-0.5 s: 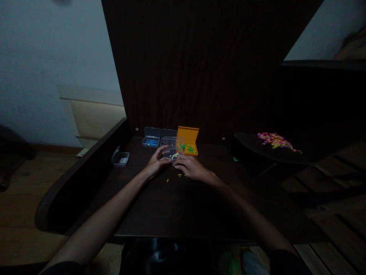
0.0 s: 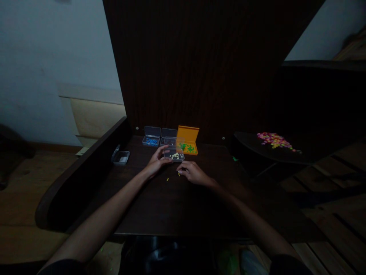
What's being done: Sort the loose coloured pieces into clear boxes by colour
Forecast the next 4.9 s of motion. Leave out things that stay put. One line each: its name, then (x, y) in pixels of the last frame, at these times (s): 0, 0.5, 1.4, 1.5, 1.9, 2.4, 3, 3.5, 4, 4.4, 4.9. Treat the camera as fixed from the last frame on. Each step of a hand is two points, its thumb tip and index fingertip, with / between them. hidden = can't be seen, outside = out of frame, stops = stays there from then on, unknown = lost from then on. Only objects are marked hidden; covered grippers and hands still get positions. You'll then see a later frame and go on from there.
clear box of white pieces: (173, 155) (174, 156) (180, 159) (180, 158) (170, 147) (144, 136) (134, 138) stops
left hand: (172, 160)/(169, 147) (172, 160)/(169, 147) (178, 166)/(175, 151) (177, 165)/(174, 150) (169, 156)/(164, 145) (147, 142)/(140, 137) (138, 142)/(130, 136) (140, 146)/(131, 141) (141, 148)/(132, 141) (142, 155)/(138, 143) (131, 162)/(131, 159)
right hand: (179, 172)/(177, 172) (183, 163)/(181, 162) (189, 157)/(179, 154) (191, 156)/(182, 154) (200, 159)/(193, 160) (197, 168)/(191, 168) (196, 170)/(190, 170) (196, 171)/(190, 171) (196, 171)/(190, 171) (194, 171)/(189, 170) (185, 183)/(181, 170)

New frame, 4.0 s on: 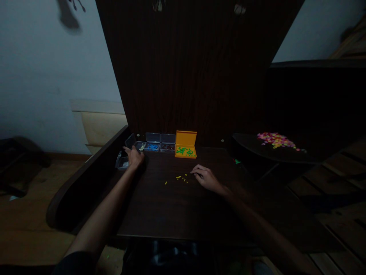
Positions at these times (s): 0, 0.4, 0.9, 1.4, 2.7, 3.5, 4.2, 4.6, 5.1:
small clear box with white label: (122, 162) (122, 162) (122, 160) (131, 157) (174, 161) (176, 165) (168, 159) stops
left hand: (142, 154)/(134, 148) (142, 160)/(139, 149) (133, 168)/(133, 164) (132, 169)/(135, 167) (174, 171)/(173, 154) (176, 174)/(174, 155) (168, 167)/(165, 150) stops
right hand: (195, 174)/(190, 175) (193, 174)/(188, 173) (185, 186)/(180, 174) (185, 182)/(181, 182) (191, 166)/(188, 170) (185, 162)/(178, 163) (182, 180)/(176, 174) (174, 190)/(161, 187) (185, 181)/(176, 184)

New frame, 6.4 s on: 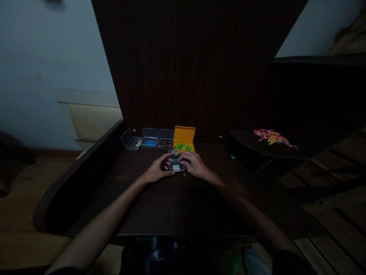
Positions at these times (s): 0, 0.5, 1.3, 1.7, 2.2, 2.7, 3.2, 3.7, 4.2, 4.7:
small clear box with white label: (177, 164) (177, 165) (175, 162) (176, 164) (178, 165) (178, 166) (179, 167) (180, 170) stops
bunch of small yellow pieces: (180, 163) (178, 168) (174, 166) (175, 167) (177, 169) (178, 169) (177, 170) (178, 172) hidden hidden
left hand: (175, 173)/(174, 154) (175, 174)/(174, 155) (174, 172)/(172, 153) (174, 172)/(173, 154) (176, 175)/(175, 155) (176, 175)/(176, 156) (176, 176)/(176, 160) (176, 177)/(175, 154) (175, 179)/(182, 169) (176, 178)/(182, 171)
right hand: (182, 161)/(179, 164) (179, 161)/(174, 164) (185, 175)/(183, 171) (184, 173)/(184, 176) (184, 165)/(182, 166) (187, 163)/(181, 161) (185, 176)/(187, 154) (184, 178)/(185, 156) (186, 179)/(179, 170) (186, 179)/(179, 173)

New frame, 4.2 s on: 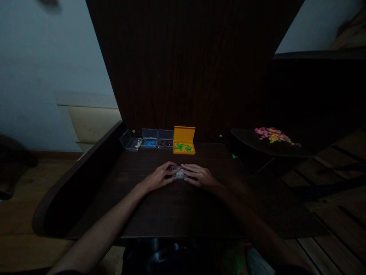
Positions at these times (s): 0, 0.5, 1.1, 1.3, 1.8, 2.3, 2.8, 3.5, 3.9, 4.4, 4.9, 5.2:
yellow box of green pieces: (184, 144) (184, 144) (184, 144) (184, 144) (185, 143) (191, 146) stops
clear box of dark red pieces: (165, 141) (165, 141) (165, 141) (165, 141) (165, 141) (165, 141) (165, 141) (166, 144) (169, 149) (169, 152) stops
left hand: (175, 179)/(182, 170) (176, 179)/(182, 172) (177, 163)/(178, 158) (172, 158)/(174, 152) (175, 155)/(175, 156) (181, 153)/(181, 143) (183, 152)/(185, 150) (165, 153)/(170, 150) (165, 158)/(167, 140) (164, 159)/(167, 147) (165, 159)/(168, 154) (165, 158)/(168, 154)
right hand: (186, 180)/(180, 171) (186, 180)/(179, 174) (194, 136)/(191, 131) (192, 130)/(190, 127) (191, 133)/(190, 134) (198, 149)/(197, 149) (199, 152)/(197, 151) (185, 153)/(185, 142) (175, 160)/(174, 133) (176, 158)/(170, 152) (175, 159)/(169, 155) (175, 159)/(169, 155)

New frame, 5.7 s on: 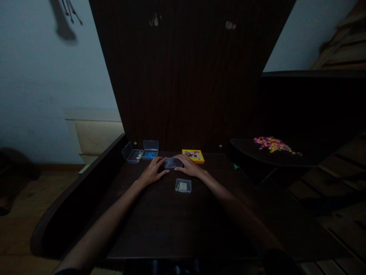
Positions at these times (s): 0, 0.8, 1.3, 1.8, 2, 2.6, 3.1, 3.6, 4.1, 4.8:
clear box of white pieces: (134, 155) (134, 155) (134, 155) (134, 155) (134, 155) (134, 155) (134, 155) (135, 155) (136, 154) (145, 158)
clear box of dark red pieces: (173, 163) (193, 153) stops
clear box of blue pieces: (150, 152) (154, 156) (166, 164) (167, 164) (168, 165) (169, 166) (173, 167) (183, 151) (193, 148) (192, 149)
left hand: (168, 171)/(168, 158) (156, 166)/(160, 162) (166, 176)/(173, 172) (168, 170)/(161, 147) (168, 171)/(163, 151) (165, 172)/(169, 164) (167, 173)/(169, 164) (149, 159)/(141, 145) (141, 159)/(126, 145) (146, 165)/(138, 147)
right hand: (175, 169)/(172, 158) (194, 156)/(191, 150) (191, 156)/(190, 146) (175, 176)/(172, 150) (174, 173)/(170, 156) (176, 172)/(169, 166) (172, 174)/(169, 163) (184, 157)/(181, 147) (193, 152)/(191, 146) (189, 154)/(189, 144)

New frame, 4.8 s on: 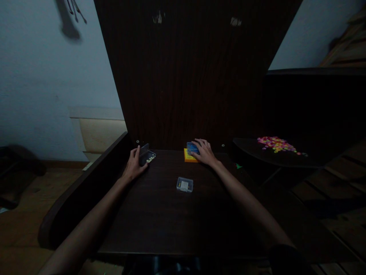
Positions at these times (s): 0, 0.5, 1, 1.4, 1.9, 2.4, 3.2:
clear box of white pieces: (147, 156) (168, 165) (172, 166) (172, 165) (172, 166) (184, 145) (195, 143)
left hand: (148, 163)/(140, 145) (164, 171)/(166, 159) (168, 172)/(174, 165) (167, 173)/(174, 166) (167, 173)/(174, 166) (166, 170)/(165, 156) (179, 192)/(183, 177)
right hand: (191, 153)/(191, 143) (175, 173)/(173, 152) (176, 172)/(170, 164) (176, 171)/(171, 165) (176, 172)/(170, 165) (191, 151)/(186, 144) (199, 147)/(195, 141)

